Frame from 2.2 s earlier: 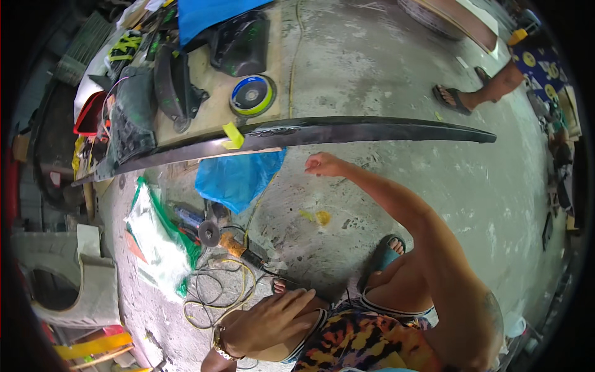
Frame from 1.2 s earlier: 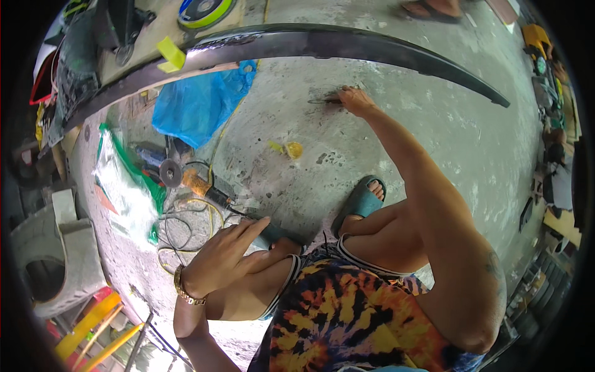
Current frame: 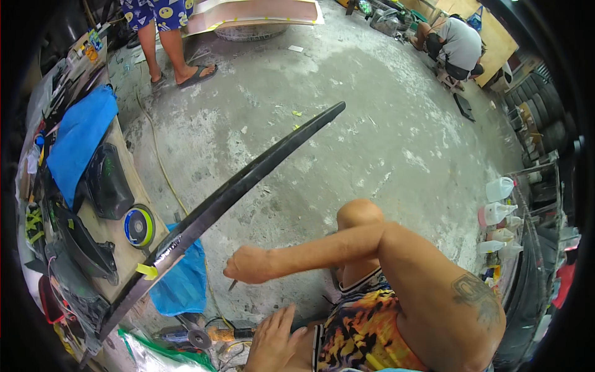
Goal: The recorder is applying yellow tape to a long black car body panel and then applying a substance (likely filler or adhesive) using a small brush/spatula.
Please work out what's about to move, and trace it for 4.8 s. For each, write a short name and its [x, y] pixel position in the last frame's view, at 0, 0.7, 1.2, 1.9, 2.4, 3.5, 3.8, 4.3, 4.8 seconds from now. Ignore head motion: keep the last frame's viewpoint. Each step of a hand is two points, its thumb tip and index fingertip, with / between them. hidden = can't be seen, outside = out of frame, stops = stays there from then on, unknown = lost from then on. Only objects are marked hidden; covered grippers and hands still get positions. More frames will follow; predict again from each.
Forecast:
right hand: [242, 276]/[240, 271] [240, 280]/[240, 278] [229, 290]/[225, 285] [236, 291]/[235, 286] [239, 294]/[241, 286] [244, 296]/[243, 291] stops

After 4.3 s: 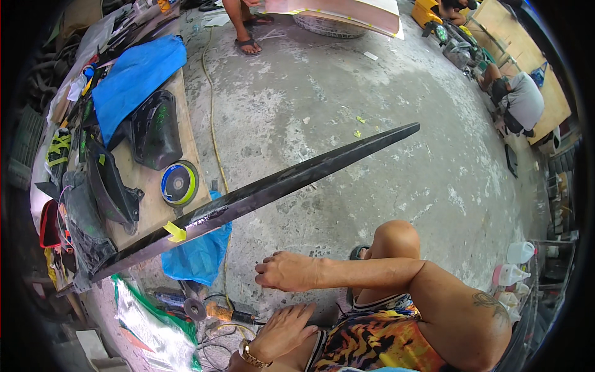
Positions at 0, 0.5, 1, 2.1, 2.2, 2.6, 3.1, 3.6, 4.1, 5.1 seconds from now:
left hand: [315, 329]/[312, 306] [315, 329]/[311, 306] [316, 329]/[312, 306] [318, 327]/[315, 305] [322, 324]/[318, 303] [324, 327]/[320, 304] [328, 330]/[321, 307] [323, 329]/[319, 310] [162, 253]/[159, 247] [173, 238]/[166, 229]
right hand: [266, 286]/[269, 280] [269, 284]/[270, 279] [273, 284]/[272, 280] [277, 289]/[274, 284] [280, 286]/[276, 282] [276, 286]/[271, 281] [275, 265]/[274, 261] [273, 278]/[283, 269] [267, 279]/[274, 270] [178, 223]/[177, 215]

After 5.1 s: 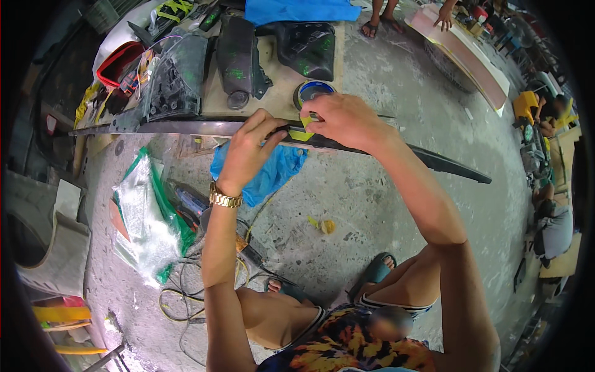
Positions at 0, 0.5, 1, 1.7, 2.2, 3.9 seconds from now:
thin metal spatula: [383, 117] [382, 123] [377, 129] [396, 156] hidden [351, 202]
short strip of yellow tape: [303, 130] [303, 137] [302, 143] [310, 153] [308, 163] [226, 137]
left hand: [282, 135]/[282, 123] [290, 137]/[289, 122] [291, 138]/[295, 126] [292, 143]/[293, 136] [293, 153]/[295, 148] [228, 137]/[227, 128]
right hand: [309, 123]/[311, 117] [325, 147]/[327, 142] [324, 168]/[324, 164] [335, 178]/[336, 172] [307, 179]/[323, 173] [380, 153]/[369, 159]

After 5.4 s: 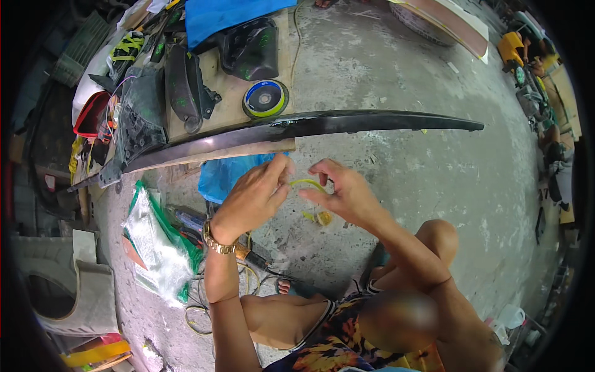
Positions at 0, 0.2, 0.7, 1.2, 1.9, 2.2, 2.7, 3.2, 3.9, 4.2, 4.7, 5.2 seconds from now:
thin metal spatula: hidden [345, 178] [341, 171] [341, 150] hidden hidden hidden hidden hidden hidden hidden hidden
short strip of yellow tape: [306, 182] [301, 171] [306, 169] [301, 152] [288, 117] [290, 121] [285, 150] [255, 229] [255, 312] stops
yellow tape roll with blue core: [265, 99] [265, 99] [265, 99] [265, 99] [265, 99] [265, 99] [265, 99] [265, 99] [265, 99] [262, 98] [249, 87] [285, 181]
left hand: [286, 188]/[287, 171] [283, 184]/[284, 163] [290, 174]/[290, 156] [282, 154]/[280, 151] [266, 122]/[258, 103] [266, 125]/[260, 102] [263, 150]/[258, 136] [238, 234]/[228, 223] [217, 290]/[199, 267] [239, 121]/[245, 111] [231, 111]/[234, 101] [239, 185]/[236, 149]
right hand: [304, 192]/[314, 172] [319, 187]/[325, 170] [319, 173]/[326, 167] [321, 150]/[329, 148] [316, 113]/[322, 113] [318, 119]/[324, 118] [314, 150]/[320, 148] [287, 217]/[293, 215] [274, 261]/[272, 248] [287, 240]/[288, 227] [304, 211]/[305, 198] [300, 215]/[295, 202]

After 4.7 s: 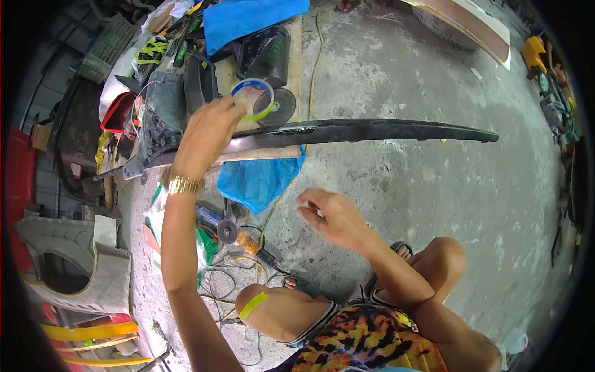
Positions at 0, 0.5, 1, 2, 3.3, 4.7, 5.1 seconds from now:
yellow tape roll with blue core: [252, 100] [281, 188] [267, 210] [327, 183] [235, 114] [247, 108] [247, 108]
long strip of yellow tape: hidden hidden hidden [278, 181] [265, 250] [292, 149] [295, 142]
left hand: [236, 122]/[238, 113] [238, 190]/[235, 159] [247, 194]/[250, 191] [241, 178]/[241, 180] [238, 238]/[238, 233] [261, 158]/[257, 155] [264, 150]/[259, 144]
right hand: [301, 217]/[303, 205] [295, 221]/[291, 208] [287, 235]/[286, 225] [320, 184]/[324, 177] [245, 107]/[242, 105] [328, 146]/[329, 141] [330, 138]/[334, 128]

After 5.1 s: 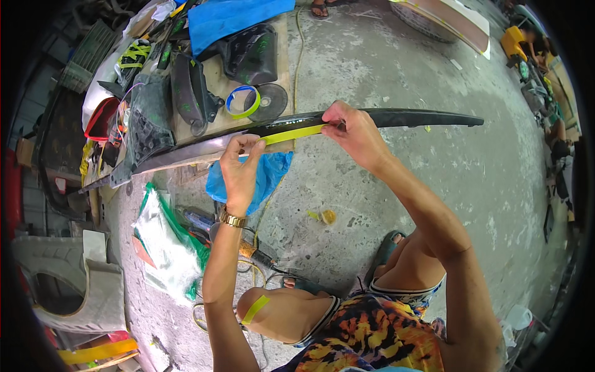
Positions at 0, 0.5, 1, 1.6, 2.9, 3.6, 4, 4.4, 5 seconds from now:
thin metal spatula: hidden hidden hidden hidden [349, 189] [348, 211] [350, 210] [367, 188] [388, 181]
small plastic cup of yellow paste: [327, 217] [327, 217] [327, 217] [327, 217] [327, 217] [334, 214] [333, 213] [331, 189] [346, 174]
left hand: [262, 143]/[256, 138] [259, 134]/[253, 133] [262, 140]/[258, 138] [263, 140]/[259, 137] [311, 223]/[304, 225] [336, 224]/[328, 221] [337, 223]/[324, 215] [334, 211]/[316, 199] [352, 198]/[327, 183]
right hand: [327, 129]/[330, 119] [323, 124]/[326, 111] [323, 128]/[325, 114] [323, 127]/[323, 113] [348, 184]/[345, 181] [354, 208]/[351, 209] [359, 205]/[354, 207] [383, 184]/[374, 184] [402, 184]/[396, 178]

